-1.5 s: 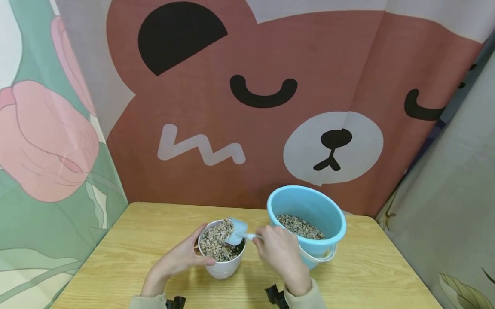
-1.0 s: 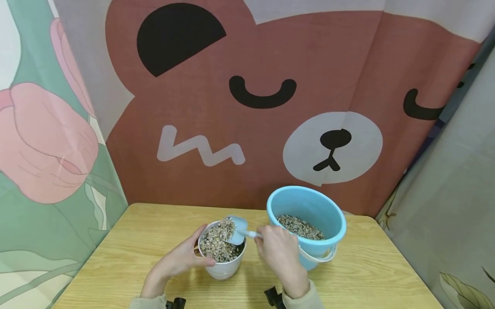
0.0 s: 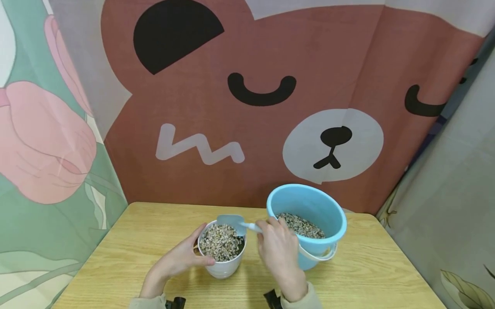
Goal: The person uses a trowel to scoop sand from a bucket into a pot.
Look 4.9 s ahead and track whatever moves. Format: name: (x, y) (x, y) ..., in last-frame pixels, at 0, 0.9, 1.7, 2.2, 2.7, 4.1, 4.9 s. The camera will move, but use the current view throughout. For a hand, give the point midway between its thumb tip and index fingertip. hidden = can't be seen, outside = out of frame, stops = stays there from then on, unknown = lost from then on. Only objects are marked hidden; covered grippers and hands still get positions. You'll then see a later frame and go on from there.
light blue plastic trowel: (239, 225) (241, 220) (247, 208) (256, 201) (281, 194) (307, 206) (302, 217)
left hand: (211, 241) (210, 241) (211, 241) (210, 241) (209, 230) (275, 198) (276, 199)
right hand: (260, 230) (261, 224) (268, 218) (276, 215) (301, 210) (326, 209) (323, 212)

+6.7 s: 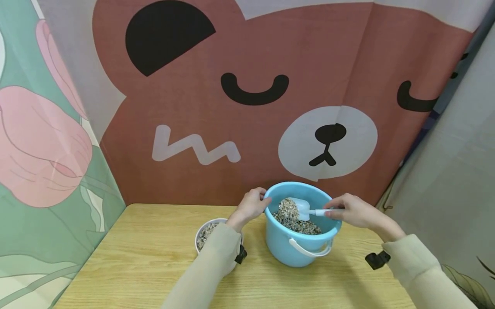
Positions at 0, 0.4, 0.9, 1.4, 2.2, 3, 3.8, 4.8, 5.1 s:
light blue plastic trowel: (304, 210) (305, 208) (302, 203) (279, 207) (240, 225) (230, 234) stops
left hand: (272, 196) (272, 196) (266, 193) (223, 212) (203, 240) (209, 243) stops
right hand: (325, 214) (327, 213) (324, 210) (302, 214) (259, 231) (245, 242) stops

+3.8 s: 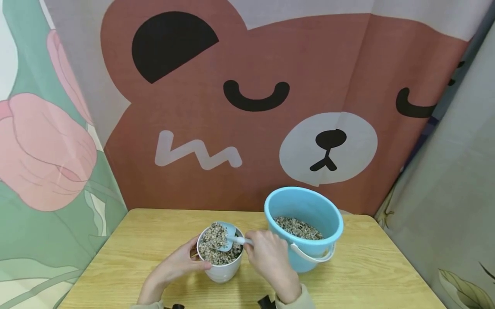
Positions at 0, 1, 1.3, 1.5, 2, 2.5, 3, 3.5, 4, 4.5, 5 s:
right hand: (246, 245) (248, 245) (249, 246) (250, 247) (254, 246) (257, 244) (257, 243) (258, 242) (259, 240) stops

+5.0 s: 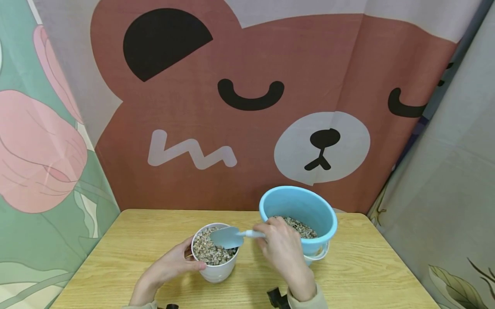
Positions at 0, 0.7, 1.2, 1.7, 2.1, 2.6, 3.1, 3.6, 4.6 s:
light blue plastic trowel: (234, 236) (242, 221) (266, 206) (298, 198) (302, 205) (306, 213) (307, 214) (296, 223) (291, 223)
left hand: (207, 249) (206, 250) (200, 238) (224, 213) (256, 204) (268, 199) stops
right hand: (256, 236) (265, 227) (289, 215) (320, 204) (321, 206) (322, 211) (321, 208) (311, 217) (308, 219)

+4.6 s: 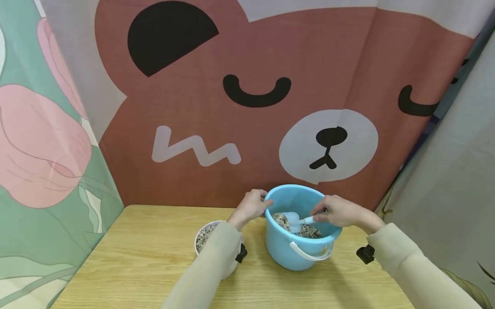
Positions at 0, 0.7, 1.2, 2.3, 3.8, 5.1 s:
light blue plastic trowel: (295, 222) (306, 212) (309, 209) (282, 208) (232, 234) (234, 233)
left hand: (274, 200) (275, 200) (275, 200) (213, 223) (209, 246) (209, 246)
right hand: (313, 219) (328, 215) (331, 214) (306, 213) (251, 241) (252, 232)

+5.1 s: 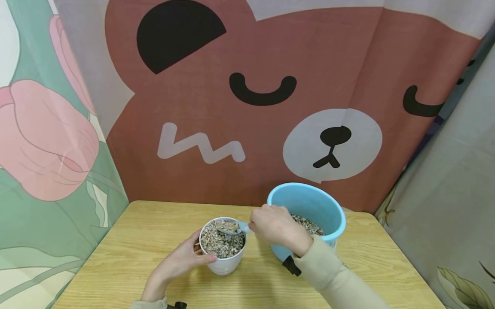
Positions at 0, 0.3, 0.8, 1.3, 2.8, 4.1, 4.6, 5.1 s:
light blue plastic trowel: (239, 229) (239, 229) (240, 230) (241, 231) (262, 202) (316, 207) (314, 208) (302, 221)
right hand: (257, 229) (256, 228) (260, 227) (261, 227) (283, 210) (335, 209) (327, 206) (318, 217)

